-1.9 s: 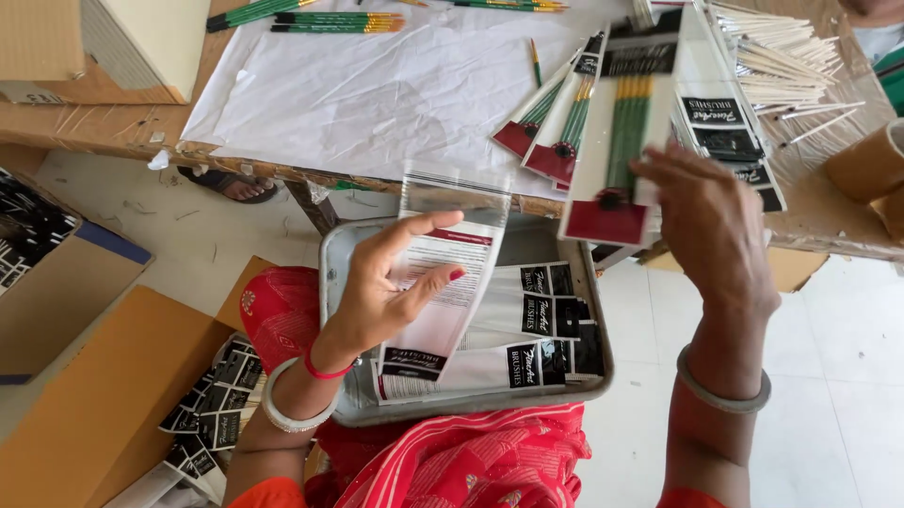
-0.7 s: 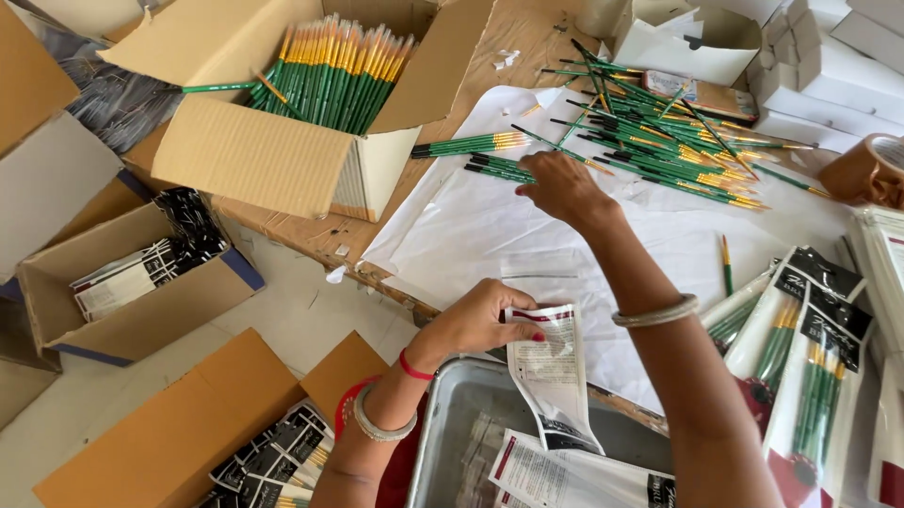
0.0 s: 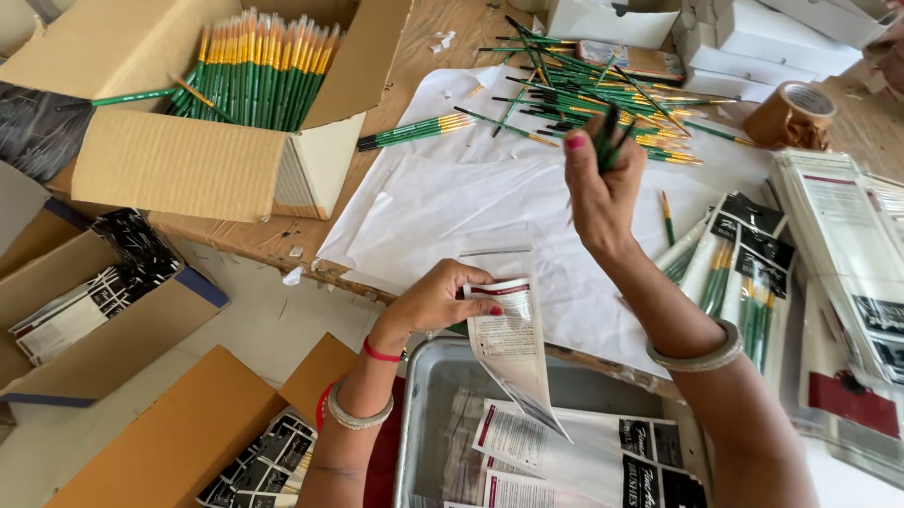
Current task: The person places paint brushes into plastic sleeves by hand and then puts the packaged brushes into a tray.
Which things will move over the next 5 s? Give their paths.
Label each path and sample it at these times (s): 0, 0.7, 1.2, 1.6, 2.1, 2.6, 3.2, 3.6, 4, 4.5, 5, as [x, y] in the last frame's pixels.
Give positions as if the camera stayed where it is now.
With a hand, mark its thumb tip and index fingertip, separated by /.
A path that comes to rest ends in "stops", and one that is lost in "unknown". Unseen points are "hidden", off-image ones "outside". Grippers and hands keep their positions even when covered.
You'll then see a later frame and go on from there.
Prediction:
small bunch of green brushes: [607, 145] [749, 394] outside outside hidden hidden hidden hidden hidden hidden hidden
printed plastic brush sleeve: [511, 346] [565, 376] [582, 429] [596, 494] outside [575, 495] outside outside outside outside outside
left hand: [500, 311]/[509, 295] [581, 473]/[616, 436] outside outside outside outside/[562, 448] outside/[614, 495] outside outside outside outside
right hand: [575, 129]/[580, 168] [677, 414]/[660, 436] outside outside outside outside outside outside outside outside outside

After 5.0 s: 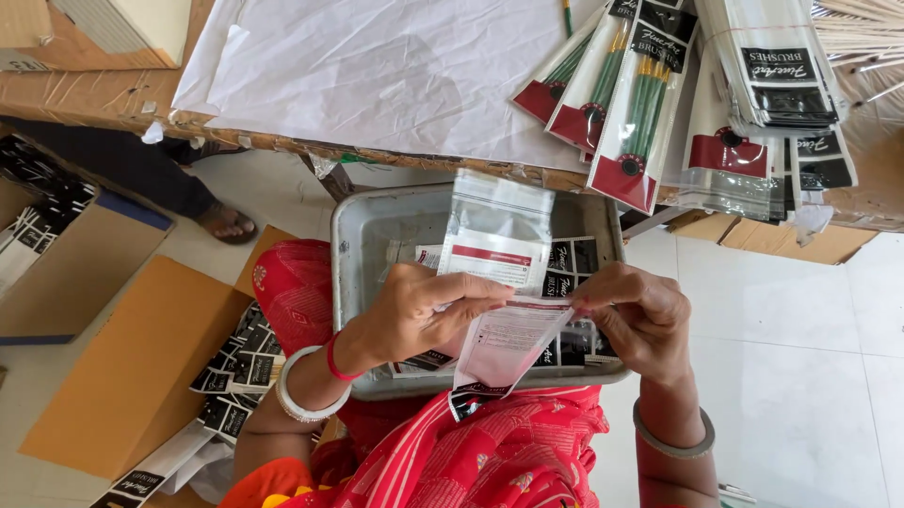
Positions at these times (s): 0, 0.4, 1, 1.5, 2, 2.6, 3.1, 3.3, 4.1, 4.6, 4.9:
small bunch of green brushes: outside outside outside outside outside outside outside outside outside [509, 37] [403, 199]
printed plastic brush sleeve: [506, 346] [501, 342] [763, 329] [635, 74] stops
printed plastic brush sleeve: [487, 268] [488, 264] [414, 259] [510, 232] [482, 243] [428, 167] [387, 125] [382, 109] [393, 136] [437, 188] [445, 234]
left hand: [493, 300]/[499, 282] [471, 312]/[488, 309] [439, 274]/[434, 262] [502, 243]/[507, 209] [486, 273]/[489, 249] [359, 89]/[354, 80] [355, 73]/[356, 70] [356, 66]/[360, 62] [367, 112]/[367, 97] [437, 206]/[438, 187] [452, 225]/[444, 194]
right hand: [584, 305]/[587, 306] [583, 313]/[566, 302] [725, 290]/[728, 281] [595, 222]/[560, 201] [506, 205]/[523, 241] [421, 23]/[426, 29] outside outside outside/[467, 34] [448, 64]/[465, 134] [446, 24]/[436, 18]

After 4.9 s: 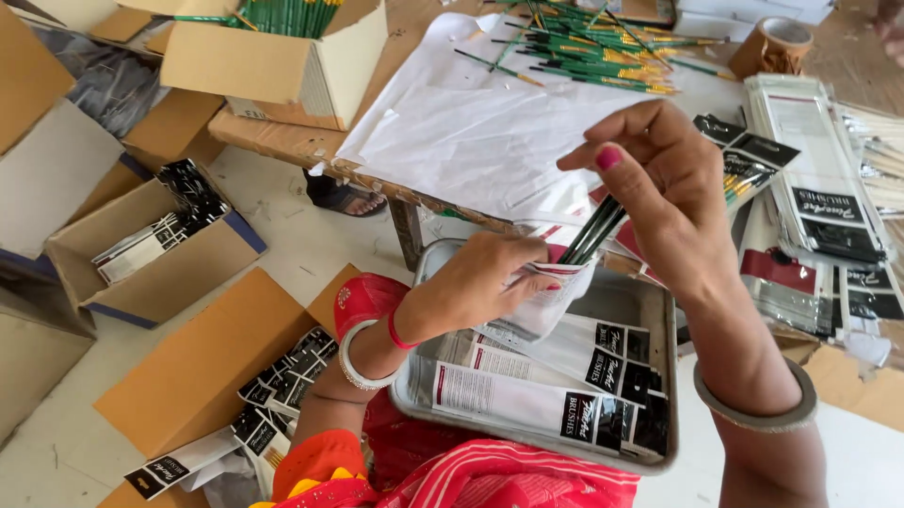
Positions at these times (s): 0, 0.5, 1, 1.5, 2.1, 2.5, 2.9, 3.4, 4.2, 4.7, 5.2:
small bunch of green brushes: [593, 233] [563, 271] hidden hidden hidden hidden hidden hidden [866, 280] [717, 185] [717, 185]
printed plastic brush sleeve: [548, 289] [557, 298] [572, 360] [548, 381] [545, 386] [541, 392] [545, 392] [549, 403] [861, 294] [707, 183] [707, 183]
printed plastic brush sleeve: hidden hidden [518, 310] [548, 293] [538, 302] [535, 308] [536, 313] [532, 328] [489, 284] [544, 310] [463, 209]
left hand: [556, 283]/[553, 259] [560, 304]/[541, 284] [515, 337]/[535, 264] [558, 338]/[570, 319] [567, 336]/[583, 317] [540, 334]/[566, 317] [549, 333]/[572, 317] [525, 364]/[548, 361] [510, 301]/[518, 265] [543, 262]/[554, 223] [435, 138]/[439, 120]
right hand: [607, 146]/[596, 141] [534, 336]/[539, 318] [569, 380]/[561, 367] [582, 374]/[559, 380] [578, 328]/[577, 300] [762, 318]/[760, 315] [612, 350]/[611, 342] [624, 381]/[618, 380] [865, 353]/[885, 324] [546, 322]/[540, 300] [450, 97]/[446, 83]

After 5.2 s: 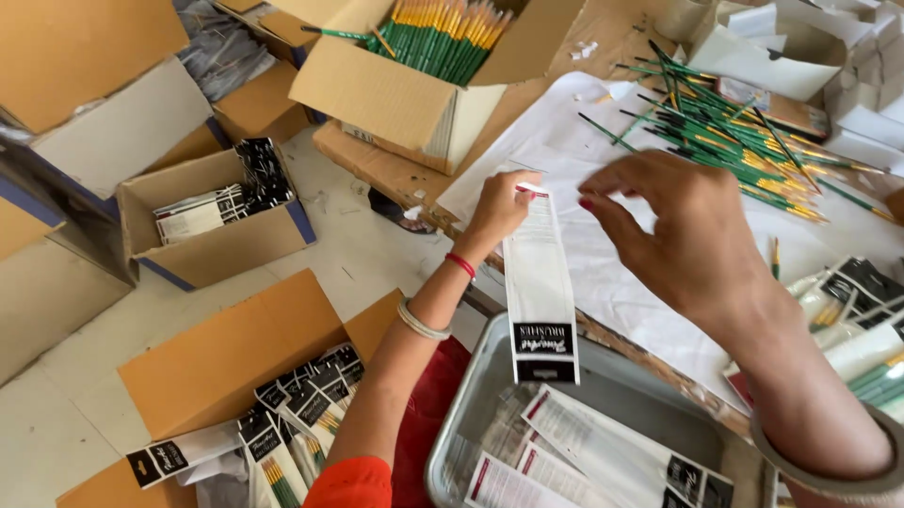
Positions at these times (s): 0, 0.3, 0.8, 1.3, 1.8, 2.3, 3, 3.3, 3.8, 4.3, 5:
printed plastic brush sleeve: [538, 275] [549, 291] [535, 336] [540, 301] [532, 276] [531, 256] [518, 259] [538, 249] [597, 302] stops
large bunch of green brushes: hidden hidden outside [589, 75] [798, 178] [782, 232] [730, 203] [760, 260] [660, 244] [669, 247] [668, 248]
left hand: [529, 190]/[541, 172] [541, 189]/[543, 183] [545, 201]/[546, 183] [548, 199]/[560, 183] [536, 194]/[547, 178] [539, 195]/[547, 155] [524, 192]/[526, 152] [563, 191]/[578, 161] [620, 168]/[639, 148] [690, 236]/[696, 229] [676, 225]/[676, 219]
right hand: [593, 202]/[593, 184] [447, 45]/[471, 49] [445, 44]/[474, 1] outside/[596, 19] [746, 203]/[765, 228] [756, 250]/[790, 259] [689, 198]/[698, 178] [662, 253]/[667, 245] [598, 270]/[594, 262] [596, 277]/[601, 261] [594, 279]/[600, 262]

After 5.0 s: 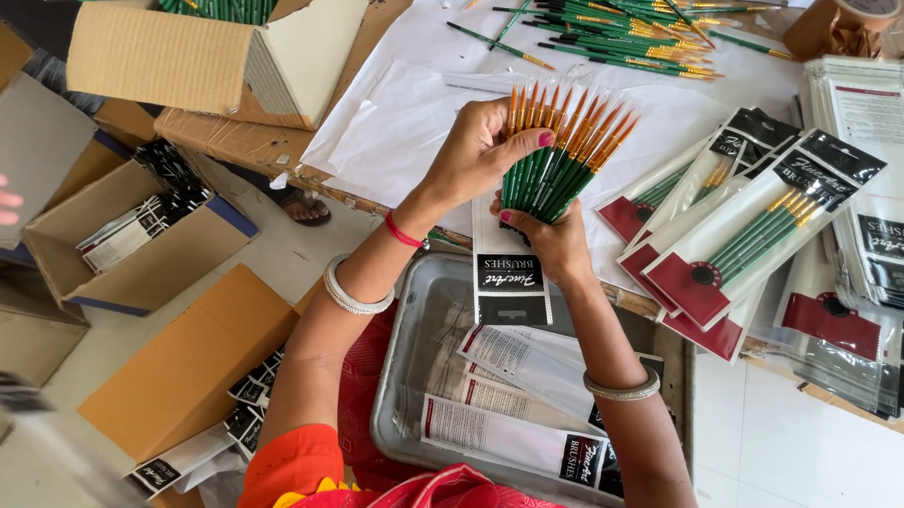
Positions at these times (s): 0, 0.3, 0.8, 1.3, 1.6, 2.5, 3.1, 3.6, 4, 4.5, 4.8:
large bunch of green brushes: [558, 162] [557, 162] [564, 159] [557, 161] [531, 175] [567, 156] [567, 160] [561, 163] [576, 160] [584, 153] [582, 153]
single green paint brush: hidden hidden hidden [505, 38] outside hidden hidden hidden hidden hidden hidden
small bunch of green brushes: hidden hidden hidden hidden hidden hidden hidden hidden [530, 139] [475, 117] [480, 139]
left hand: [550, 137]/[552, 129] [546, 136]/[549, 137] [534, 148]/[532, 136] [499, 15]/[504, 19] [531, 19]/[543, 22] [470, 112]/[504, 127] [556, 151]/[555, 140] [543, 142]/[553, 140] [546, 161]/[551, 150] [477, 128]/[494, 116] [503, 145]/[508, 127]
right hand: [502, 214]/[504, 194] [503, 215]/[505, 195] [505, 212]/[510, 191] [507, 211]/[506, 194] [508, 214]/[500, 200] [508, 211]/[502, 194] [508, 215]/[509, 193] [509, 214]/[509, 191] [513, 214]/[511, 194] [521, 202]/[514, 181] [514, 198]/[507, 193]

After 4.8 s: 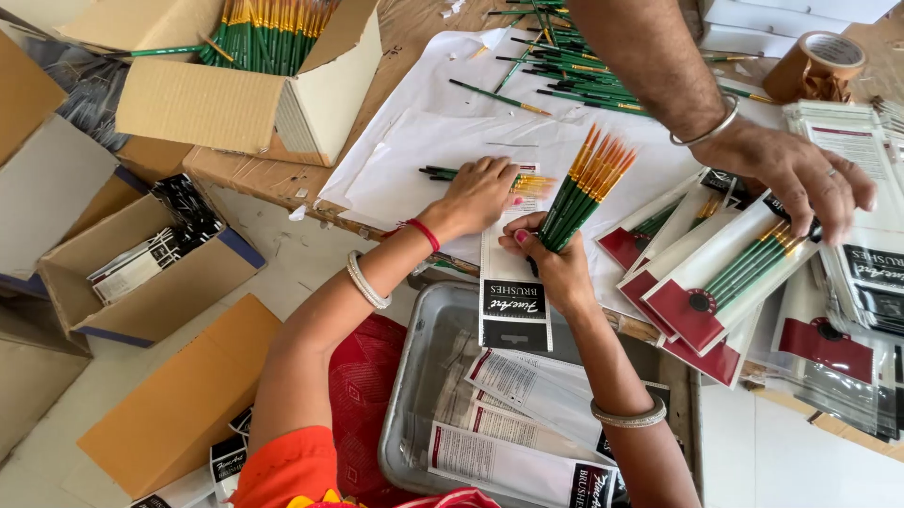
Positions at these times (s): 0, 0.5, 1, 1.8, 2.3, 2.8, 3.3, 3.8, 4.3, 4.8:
large bunch of green brushes: [582, 193] [566, 197] [563, 197] [559, 199] [570, 196] [568, 197] [577, 192] [576, 194] [584, 192] [576, 185]
small bunch of green brushes: [487, 179] [451, 172] stops
small bunch of green brushes: hidden hidden [536, 185] [526, 187] [527, 185] [532, 185] [527, 180] [527, 178] [502, 173] [449, 151]
left hand: [509, 185]/[513, 169] [554, 181]/[569, 182] [554, 187]/[565, 178] [553, 176]/[569, 186] [546, 165]/[567, 165] [558, 197]/[557, 185] [547, 184]/[561, 174] [548, 181]/[559, 172] [512, 186]/[524, 186] [469, 164]/[483, 160]
right hand: [518, 234]/[512, 229] [512, 241]/[504, 230] [517, 234]/[508, 223] [512, 239]/[504, 226] [515, 234]/[505, 219] [514, 233]/[503, 224] [513, 235]/[503, 225] [512, 236]/[505, 223] [523, 223]/[508, 215] [527, 214]/[510, 224]

